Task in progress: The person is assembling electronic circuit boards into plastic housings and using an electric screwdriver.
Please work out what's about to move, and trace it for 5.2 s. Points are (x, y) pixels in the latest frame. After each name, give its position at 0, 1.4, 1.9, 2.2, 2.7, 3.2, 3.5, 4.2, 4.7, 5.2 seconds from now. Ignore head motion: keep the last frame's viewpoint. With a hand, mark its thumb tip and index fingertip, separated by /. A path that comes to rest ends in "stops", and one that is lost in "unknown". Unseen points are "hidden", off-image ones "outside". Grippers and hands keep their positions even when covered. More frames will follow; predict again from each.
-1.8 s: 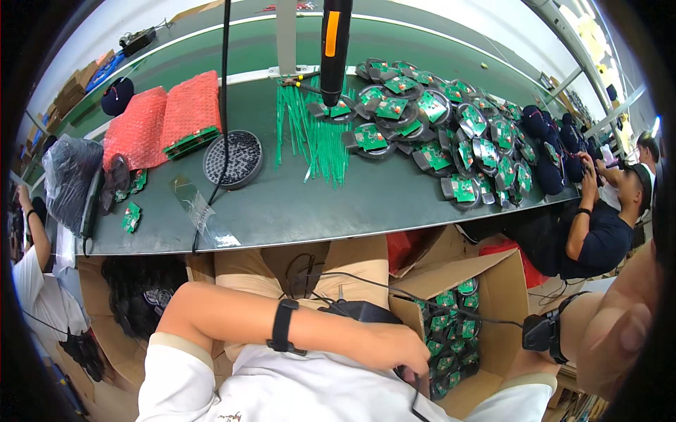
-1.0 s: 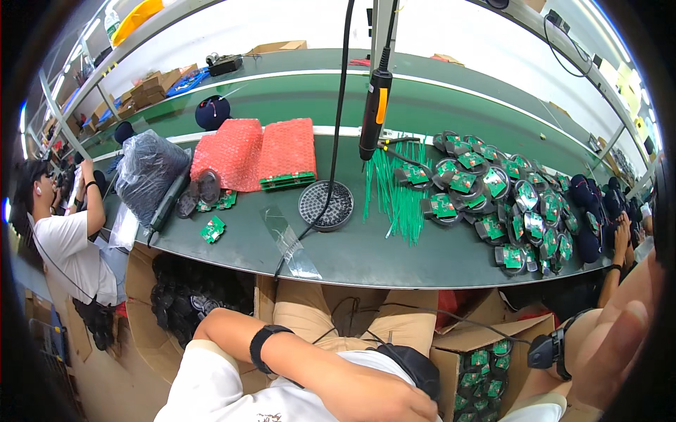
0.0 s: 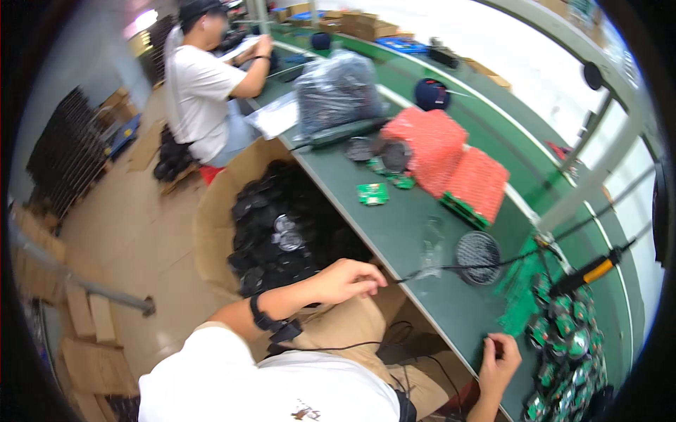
round black plastic housing: (395, 156) (395, 156) (395, 156) (395, 156) (395, 156) (395, 156) (395, 156) (420, 179) (468, 326) (471, 323)
round black plastic housing: hidden hidden hidden (282, 222) (419, 226) (412, 224) stops
left hand: (375, 285)/(381, 286) (276, 223)/(274, 218) (269, 218)/(267, 219) (272, 220)/(271, 214) (407, 219)/(402, 218) (339, 161)/(334, 158) (364, 161)/(358, 152) (406, 169)/(413, 156) (468, 307)/(483, 293) (464, 306)/(476, 296)
right hand: (491, 341)/(492, 340) (498, 339)/(501, 337) (494, 338)/(495, 336) (491, 339)/(492, 338) (488, 342)/(490, 341) (487, 341)/(489, 339) (488, 340)/(490, 338) (488, 339)/(490, 338) (475, 342)/(487, 326) (478, 339)/(494, 325)

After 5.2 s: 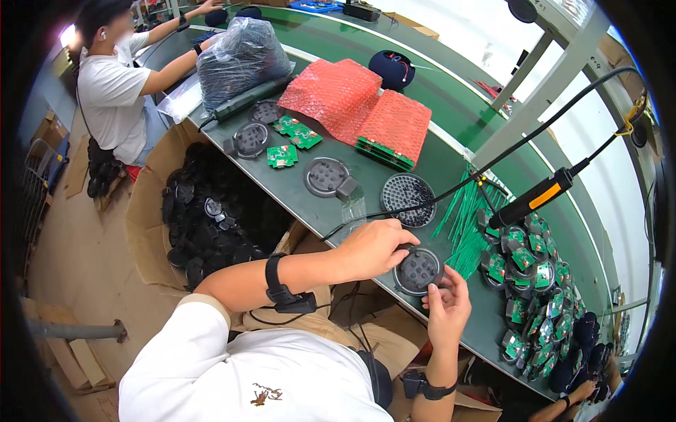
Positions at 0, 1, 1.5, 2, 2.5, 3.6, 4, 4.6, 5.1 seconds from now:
round black plastic housing: (417, 270) (417, 259) (416, 258) (415, 258) (413, 262) (414, 274) (424, 283) (428, 286) (427, 288)
green circuit board: (282, 156) (285, 157) (379, 258) (445, 274) (428, 276) (417, 281) hidden hidden hidden
left hand: (404, 255)/(415, 241) (285, 170)/(279, 151) (367, 272)/(383, 231) (388, 291)/(409, 265) (393, 304)/(404, 286) (387, 302)/(408, 282) (409, 285)/(420, 267) (416, 292)/(424, 270) (414, 292)/(424, 271)
right hand: (430, 286)/(443, 269) (419, 295)/(428, 283) (418, 296)/(427, 278) (449, 283)/(460, 270) (436, 283)/(446, 271) (421, 288)/(431, 275) stops

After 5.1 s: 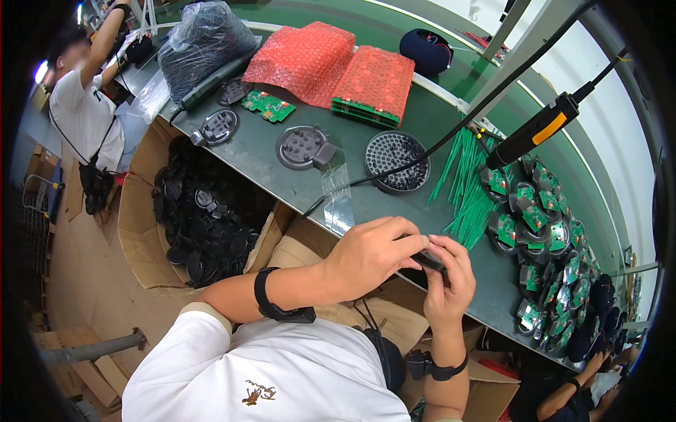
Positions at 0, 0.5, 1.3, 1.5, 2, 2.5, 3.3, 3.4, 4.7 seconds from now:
round black plastic housing: (428, 260) (427, 261) (423, 259) (422, 264) (420, 267) (421, 266) (422, 268) (421, 268) (404, 252)
left hand: (413, 265)/(422, 241) (411, 267)/(424, 243) (407, 265)/(421, 242) (403, 270)/(419, 246) (404, 272)/(419, 248) (405, 270)/(420, 249) (408, 267)/(421, 251) (408, 267)/(421, 252) (380, 307)/(393, 269)
right hand: (425, 263)/(430, 244) (424, 264)/(430, 248) (428, 270)/(435, 246) (432, 267)/(431, 250) (432, 265)/(428, 255) stops

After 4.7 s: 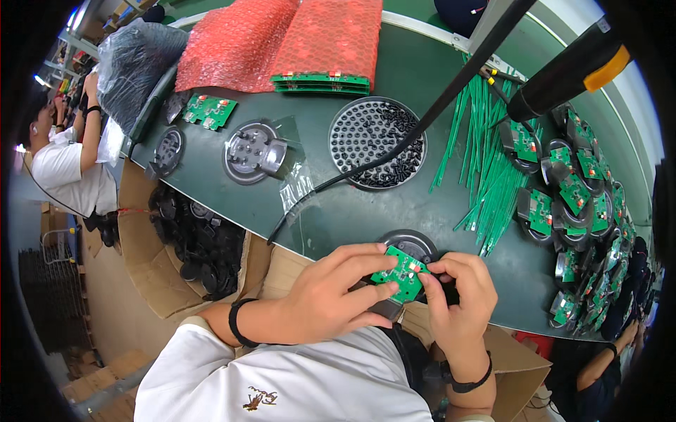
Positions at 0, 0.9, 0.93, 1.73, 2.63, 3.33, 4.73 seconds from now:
round black plastic housing: (406, 258) (410, 258) (409, 259) (406, 276) stops
green circuit board: (401, 274) (401, 284) (399, 286) (397, 302) stops
black and orange electric screwdriver: (570, 72) (570, 72) (570, 72) (570, 72) (601, 299) (587, 361) (585, 309)
left hand: (381, 328)/(391, 287) (403, 303)/(406, 273) (402, 298)/(405, 270) (397, 185)/(397, 181) (393, 191)/(392, 185) (392, 185)/(393, 176) (389, 246)/(388, 237)
right hand: (423, 276)/(437, 266) (445, 254)/(450, 250) (446, 254)/(451, 249) (544, 124)/(574, 86) (566, 297)/(568, 216) (564, 346)/(586, 241) unknown

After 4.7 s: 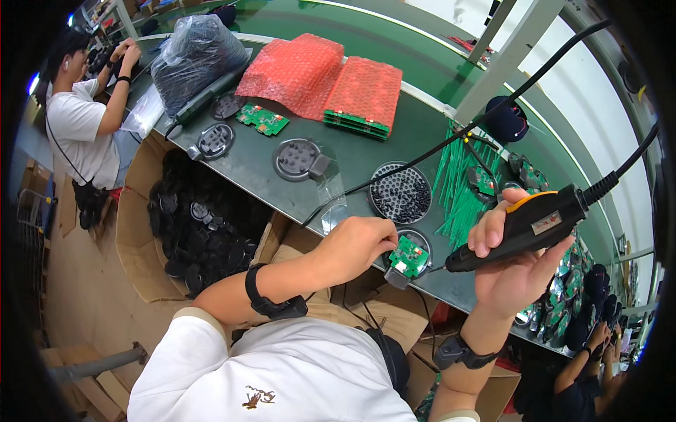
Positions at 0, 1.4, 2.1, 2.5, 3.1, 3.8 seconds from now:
black and orange electric screwdriver: (520, 228) (504, 219) (494, 221) (490, 220) (485, 225) (484, 205)
left hand: (389, 242)/(389, 236) (399, 256)/(405, 244) (399, 296)/(404, 260) stops
right hand: (577, 239)/(510, 186) (561, 231)/(492, 179) (505, 212)/(480, 186) (498, 212)/(475, 186) (462, 208)/(460, 203) (452, 185)/(454, 181)

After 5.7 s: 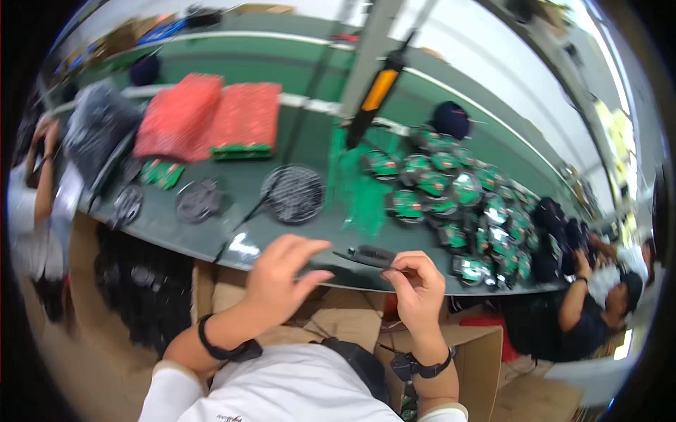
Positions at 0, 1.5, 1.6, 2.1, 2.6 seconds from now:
round black plastic housing: (199, 200) (199, 200) (199, 200) (199, 200) (258, 233)
left hand: (326, 274)/(325, 246) (321, 270)/(320, 263) (323, 272)/(323, 265) (204, 212)/(186, 193) (264, 263)/(253, 203)
right hand: (389, 272)/(394, 268) (430, 343)/(437, 342) (435, 339)/(441, 336) (443, 339)/(445, 339) (340, 288)/(343, 262)

